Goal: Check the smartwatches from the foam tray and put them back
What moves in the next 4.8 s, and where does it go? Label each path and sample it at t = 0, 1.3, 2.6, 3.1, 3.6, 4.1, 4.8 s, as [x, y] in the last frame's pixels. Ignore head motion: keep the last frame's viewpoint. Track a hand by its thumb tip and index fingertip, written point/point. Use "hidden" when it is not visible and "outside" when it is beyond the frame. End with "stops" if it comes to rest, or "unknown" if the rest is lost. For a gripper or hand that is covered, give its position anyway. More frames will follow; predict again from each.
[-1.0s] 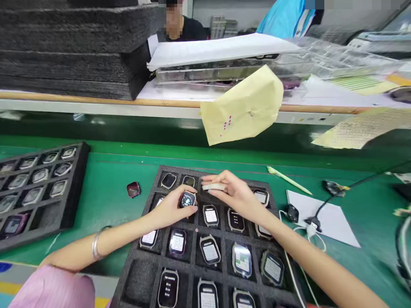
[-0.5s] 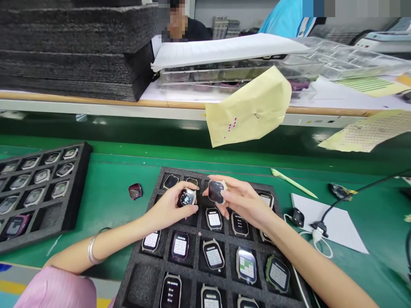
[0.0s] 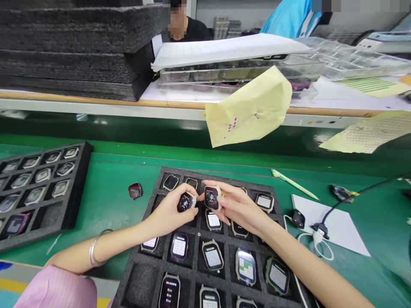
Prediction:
silver square smartwatch: [213, 198] [213, 202] [214, 200] [218, 204] [214, 199] [216, 199] [210, 203]
left hand: [195, 209]/[196, 198] [194, 211]/[196, 204] [190, 209]/[194, 202] [192, 206]/[193, 199] [194, 194]/[197, 186] [189, 200]/[196, 188] [195, 209]/[193, 199]
right hand: [217, 198]/[205, 182] [218, 204]/[205, 188] [216, 202]/[207, 186] [222, 208]/[209, 189] [220, 195]/[205, 181] [220, 191]/[208, 184] [217, 207]/[205, 183]

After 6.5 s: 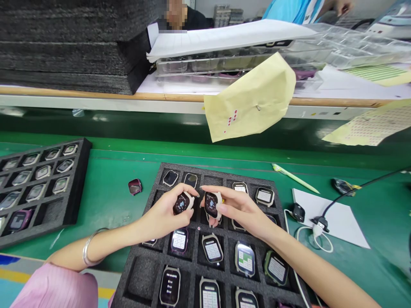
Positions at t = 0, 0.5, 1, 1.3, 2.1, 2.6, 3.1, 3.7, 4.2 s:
silver square smartwatch: [213, 204] [213, 204] [213, 202] [213, 201] [219, 204] [213, 194] [218, 197] [211, 199] [212, 200]
left hand: [190, 210]/[197, 196] [191, 208]/[197, 193] [192, 204]/[197, 188] [191, 202]/[196, 189] [189, 205]/[194, 190] [190, 192]/[195, 187] [189, 202]/[195, 186] [189, 208]/[194, 195] [192, 209]/[197, 192]
right hand: [216, 206]/[203, 186] [216, 206]/[203, 185] [216, 204]/[203, 184] [215, 202]/[203, 183] [223, 207]/[210, 185] [216, 195]/[206, 178] [218, 197]/[209, 174] [215, 203]/[203, 183] [216, 206]/[204, 183]

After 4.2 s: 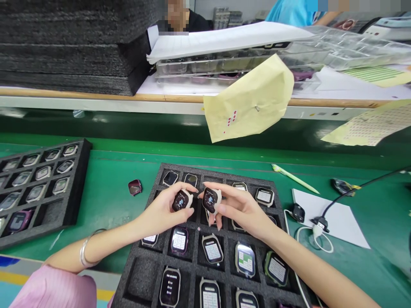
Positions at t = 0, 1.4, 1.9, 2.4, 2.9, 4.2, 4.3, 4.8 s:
silver square smartwatch: [182, 200] [184, 202] [184, 203] [184, 203] [184, 200] [182, 194] [182, 192] [185, 195]
left hand: [192, 209]/[197, 192] [188, 209]/[196, 195] [188, 210]/[196, 196] [188, 209]/[196, 197] [188, 206]/[194, 195] [192, 203]/[192, 185] [193, 201]/[192, 183] [187, 202]/[193, 184]
right hand: [216, 206]/[204, 183] [209, 208]/[198, 189] [208, 210]/[197, 190] [207, 208]/[197, 190] [207, 205]/[197, 188] [212, 202]/[201, 181] [215, 198]/[204, 177] [216, 199]/[206, 179]

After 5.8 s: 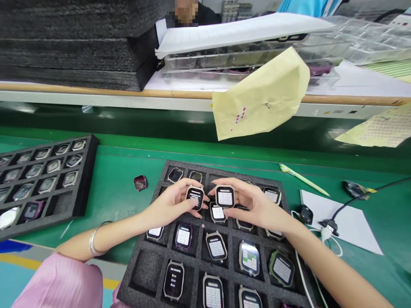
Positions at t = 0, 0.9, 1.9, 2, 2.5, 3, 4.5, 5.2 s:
silver square smartwatch: [195, 198] [192, 200] [179, 193] [180, 193] [183, 191] [182, 192] [186, 196] [184, 197]
silver square smartwatch: [225, 196] hidden hidden hidden [220, 178] stops
silver square smartwatch: [196, 177] [196, 177] [202, 187] [196, 194] [197, 195] [202, 192] [215, 197] [216, 197]
left hand: [201, 200]/[203, 187] [198, 209]/[201, 192] [187, 202]/[191, 183] [189, 207]/[192, 184] [193, 202]/[193, 183] [194, 199]/[191, 185] [189, 207]/[193, 193] [188, 206]/[191, 194]
right hand: [223, 210]/[213, 183] [206, 181]/[203, 180] [204, 181]/[195, 164] [201, 190]/[191, 172] [196, 205]/[192, 183] [205, 193]/[196, 178] [219, 197]/[206, 181] [220, 200]/[206, 182]

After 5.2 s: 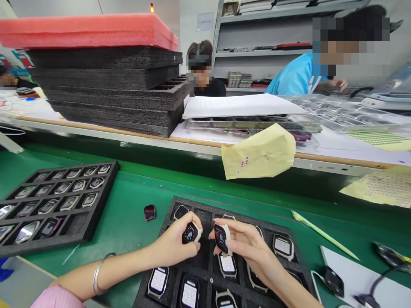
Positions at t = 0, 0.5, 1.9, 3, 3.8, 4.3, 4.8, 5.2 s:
silver square smartwatch: [222, 238] [223, 237] [217, 250] [222, 235] [222, 238] [221, 239] [222, 241] [223, 242]
left hand: [194, 245]/[198, 231] [191, 242]/[196, 231] [193, 237]/[199, 220] [199, 246]/[201, 232] [200, 245]/[203, 228] [196, 250]/[204, 236] [196, 249]/[205, 232] [197, 247]/[203, 231]
right hand: [227, 241]/[213, 220] [226, 240]/[214, 220] [213, 272]/[205, 216] [224, 245]/[211, 215] [227, 244]/[214, 223] [227, 244]/[213, 222] [229, 249]/[215, 225] [227, 249]/[215, 226]

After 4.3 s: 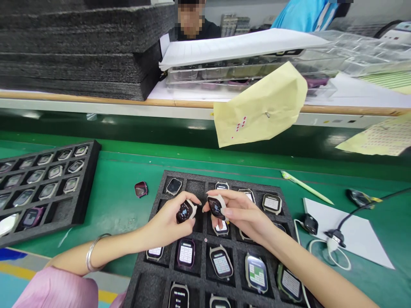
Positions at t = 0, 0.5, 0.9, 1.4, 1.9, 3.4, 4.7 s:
silver square smartwatch: [186, 211] [185, 210] [185, 208] [185, 209] [185, 210] [188, 199] [182, 201]
left hand: [192, 219]/[199, 205] [191, 218]/[200, 202] [192, 216]/[198, 201] [192, 218]/[200, 201] [189, 218]/[198, 204] [194, 207]/[197, 186] [194, 208]/[195, 194]
right hand: [223, 211]/[208, 192] [226, 216]/[210, 195] [223, 217]/[209, 196] [223, 216]/[210, 195] [222, 216]/[211, 197] [220, 223]/[205, 190] [218, 205]/[205, 181]

